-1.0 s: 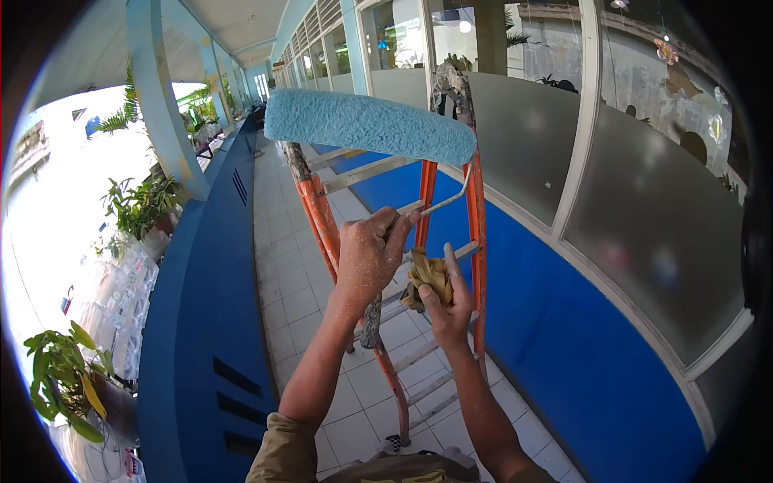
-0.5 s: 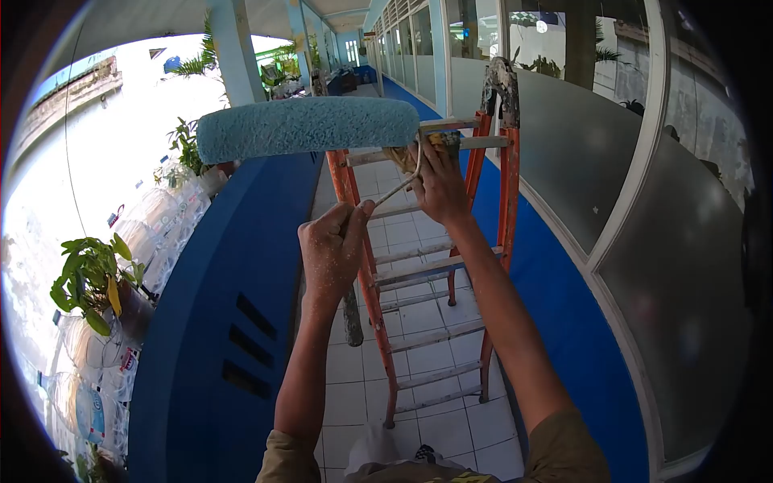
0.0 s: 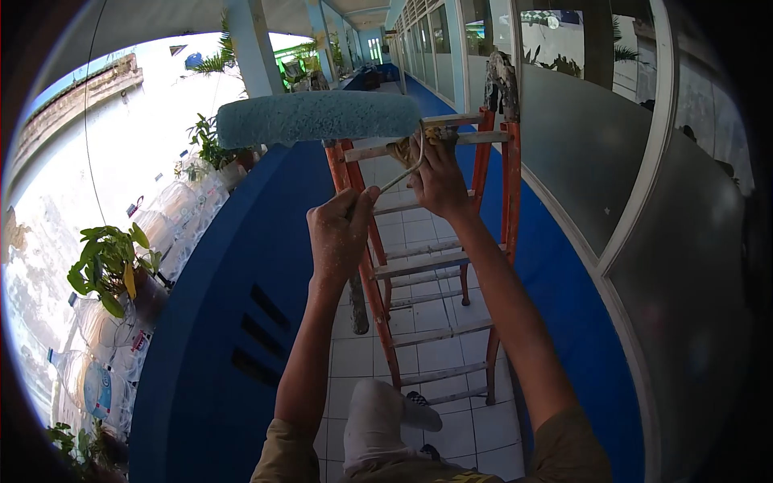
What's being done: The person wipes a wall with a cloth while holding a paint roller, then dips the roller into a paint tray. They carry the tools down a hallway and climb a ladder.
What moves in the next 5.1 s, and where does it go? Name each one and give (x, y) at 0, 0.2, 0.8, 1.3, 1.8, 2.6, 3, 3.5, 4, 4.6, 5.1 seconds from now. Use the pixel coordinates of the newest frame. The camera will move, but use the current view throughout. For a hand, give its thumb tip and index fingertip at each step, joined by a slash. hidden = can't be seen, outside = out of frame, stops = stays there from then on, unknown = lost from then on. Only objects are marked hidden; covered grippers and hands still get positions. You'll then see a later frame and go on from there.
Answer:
light blue paint roller: (320, 118) (336, 107) (373, 52) (384, 27) (386, 35) (370, 45) (365, 42) (357, 41) (359, 52) (370, 20) (393, 7)
crumpled yellow-brown cloth: (418, 147) (453, 130) (452, 128) (455, 127) (457, 141) (461, 148) (448, 86) (475, 70) (473, 73) (474, 72) (467, 69)
left hand: (374, 189)/(366, 217) (384, 174)/(378, 203) (414, 97)/(411, 116) (419, 58)/(412, 74) (419, 59)/(415, 73) (399, 56)/(394, 65) (391, 47)/(384, 55) (387, 47)/(382, 51) (391, 52)/(385, 55) (398, 11)/(387, 10) (422, 0)/(412, 2)
right hand: (420, 165)/(423, 136) (451, 140)/(449, 124) (462, 124)/(469, 135) (460, 120)/(466, 131) (458, 132)/(469, 147) (463, 141)/(473, 151) (451, 80)/(456, 87) (483, 71)/(477, 65) (484, 72)/(478, 68) (478, 73)/(479, 68) (468, 71)/(476, 67)

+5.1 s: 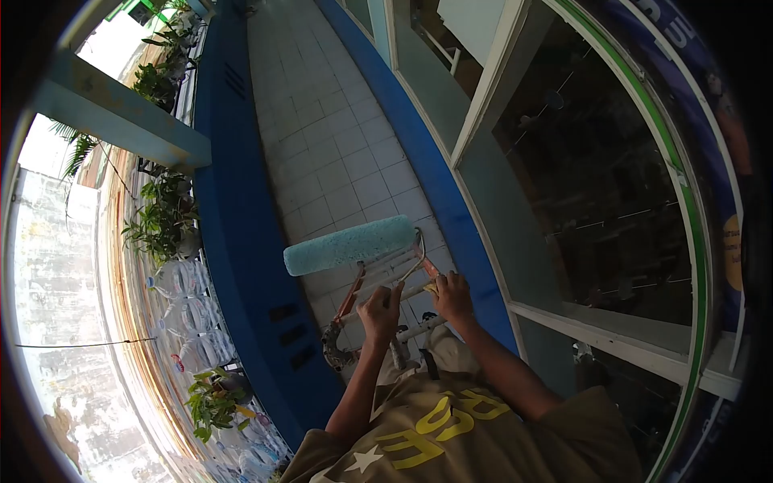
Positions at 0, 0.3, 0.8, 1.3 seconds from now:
light blue paint roller: (350, 245) (360, 231) (355, 219) (353, 206)
left hand: (399, 284)/(390, 298) (403, 276)/(395, 289) (397, 269)/(388, 283) (398, 257)/(388, 270)

